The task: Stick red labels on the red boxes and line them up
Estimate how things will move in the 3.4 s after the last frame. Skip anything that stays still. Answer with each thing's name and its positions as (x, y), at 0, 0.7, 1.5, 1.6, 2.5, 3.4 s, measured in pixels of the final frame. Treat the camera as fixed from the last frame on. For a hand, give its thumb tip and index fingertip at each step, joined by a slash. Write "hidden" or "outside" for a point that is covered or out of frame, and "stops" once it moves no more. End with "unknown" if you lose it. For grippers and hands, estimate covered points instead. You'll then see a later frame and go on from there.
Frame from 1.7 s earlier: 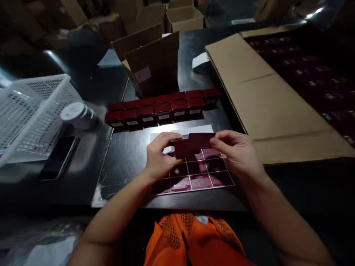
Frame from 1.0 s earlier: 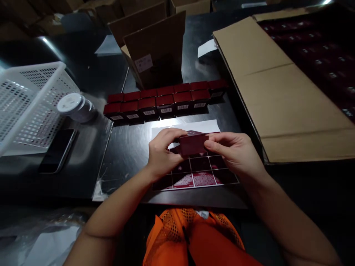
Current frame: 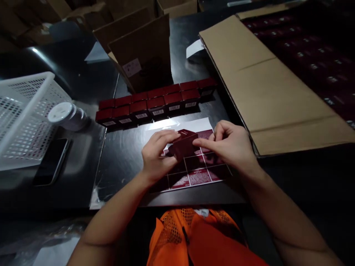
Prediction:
small red box: (183, 144) (218, 101) (208, 96) stops
sheet of red labels: (189, 164) (189, 164) (189, 164) (180, 163) (177, 161) (183, 160)
red label: (185, 148) (218, 101) hidden hidden hidden hidden
red label: (206, 137) (206, 137) (206, 137) (206, 137) (206, 137) (206, 147)
left hand: (184, 148)/(181, 137) (185, 152)/(181, 125) (183, 155)/(183, 132) (184, 156)/(184, 132) (183, 158)/(185, 134) (193, 154)/(190, 144)

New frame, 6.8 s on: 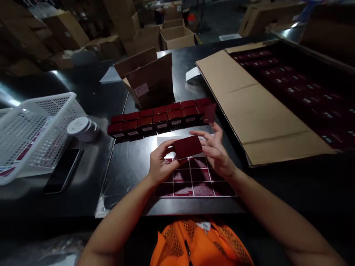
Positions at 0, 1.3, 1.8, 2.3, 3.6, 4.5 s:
small red box: (187, 147) (184, 150) (185, 152) (185, 152) (149, 129) (178, 145)
red label: (210, 113) (210, 116) (187, 155) (189, 155) hidden (180, 150)
left hand: (184, 158)/(179, 141) (186, 160)/(177, 142) (184, 158)/(182, 144) (184, 159)/(183, 145) (140, 131)/(146, 124) (177, 152)/(173, 138)
right hand: (200, 147)/(207, 123) (211, 131)/(217, 123) (196, 150)/(201, 153) (194, 149)/(199, 153) (186, 172)/(183, 162) (188, 142)/(187, 134)

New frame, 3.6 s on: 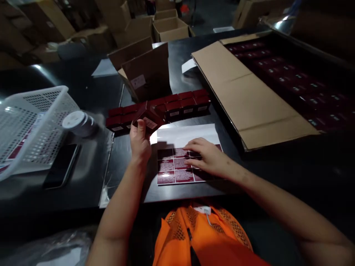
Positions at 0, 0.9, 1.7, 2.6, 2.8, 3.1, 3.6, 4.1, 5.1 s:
small red box: (150, 118) (179, 132) (180, 139) (184, 137) (184, 137) (183, 137) (182, 136) (185, 137) (185, 138)
red label: hidden (181, 136) (182, 140) (193, 143) (192, 144) (192, 143) (191, 143) (193, 142) (195, 137)
left hand: (141, 119)/(146, 114) (178, 139)/(174, 126) (183, 146)/(173, 126) (183, 147)/(183, 140) (183, 150)/(184, 142) (181, 150)/(184, 143) (182, 148)/(184, 141) (184, 146)/(185, 139) (183, 147)/(184, 135)
right hand: (187, 160)/(183, 150) (189, 129)/(187, 121) (193, 141)/(195, 121) (200, 138)/(200, 135) (201, 139)/(201, 134) (201, 138)/(200, 137) (203, 139)/(200, 131) (204, 137)/(200, 138) (206, 140)/(199, 138)

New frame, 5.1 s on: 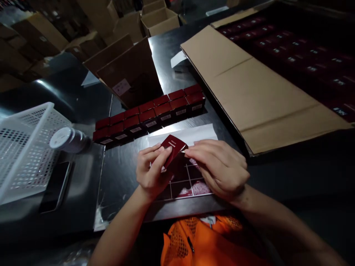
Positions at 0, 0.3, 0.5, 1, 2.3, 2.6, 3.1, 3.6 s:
small red box: (172, 151) (174, 150) (172, 149) (171, 149) (171, 155) (174, 154) (180, 154) (184, 153)
left hand: (173, 161)/(170, 149) (172, 162)/(169, 147) (173, 161)/(170, 146) (172, 161)/(169, 144) (176, 158)/(177, 144) (179, 157)/(179, 144) (182, 158)/(182, 145) (185, 158)/(185, 145)
right hand: (197, 154)/(186, 153) (196, 156)/(186, 153) (195, 157)/(186, 155) (195, 159)/(186, 158) (195, 150)/(186, 152) (195, 153)/(187, 152) (197, 153)/(191, 152) (198, 155)/(195, 156)

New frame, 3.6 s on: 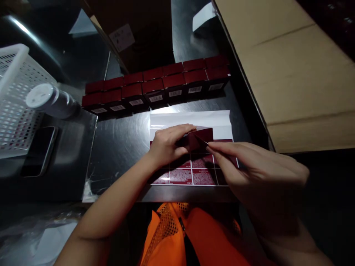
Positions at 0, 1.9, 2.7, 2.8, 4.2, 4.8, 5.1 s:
small red box: (217, 79) (217, 79) (226, 80) (229, 69) (187, 141) (186, 147) (186, 147)
small red box: (198, 140) (193, 130) (195, 126) stops
red label: (199, 142) hidden hidden hidden (200, 150) (196, 152) (197, 151)
left hand: (192, 144)/(196, 130) (191, 142)/(186, 118) (222, 87)/(232, 73) (228, 84)/(243, 53) (196, 153)/(193, 130) (195, 154)/(196, 133) (194, 154)/(195, 134)

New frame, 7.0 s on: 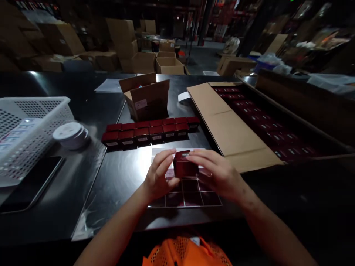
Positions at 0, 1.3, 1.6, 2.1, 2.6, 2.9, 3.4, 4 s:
small red box: (185, 164) (191, 124) (192, 125) (192, 127) stops
small red box: hidden (184, 158) (184, 158) (183, 159) (184, 159) (181, 152) (173, 147) (172, 147)
sheet of red labels: (184, 183) (184, 183) (184, 183) (184, 183) (184, 183) (184, 183) (189, 177) (188, 178)
left hand: (181, 171)/(174, 155) (178, 163)/(180, 152) (178, 165)/(181, 152) (180, 168)/(177, 149) (178, 167)/(176, 156) (174, 160)/(172, 149) (173, 157)/(165, 145) (171, 158)/(161, 144)
right hand: (198, 167)/(188, 155) (195, 131)/(187, 116) (192, 128)/(192, 113) (191, 131)/(189, 120) (186, 164)/(182, 154) (186, 163)/(187, 145) (202, 181)/(195, 161) (174, 161)/(183, 141)

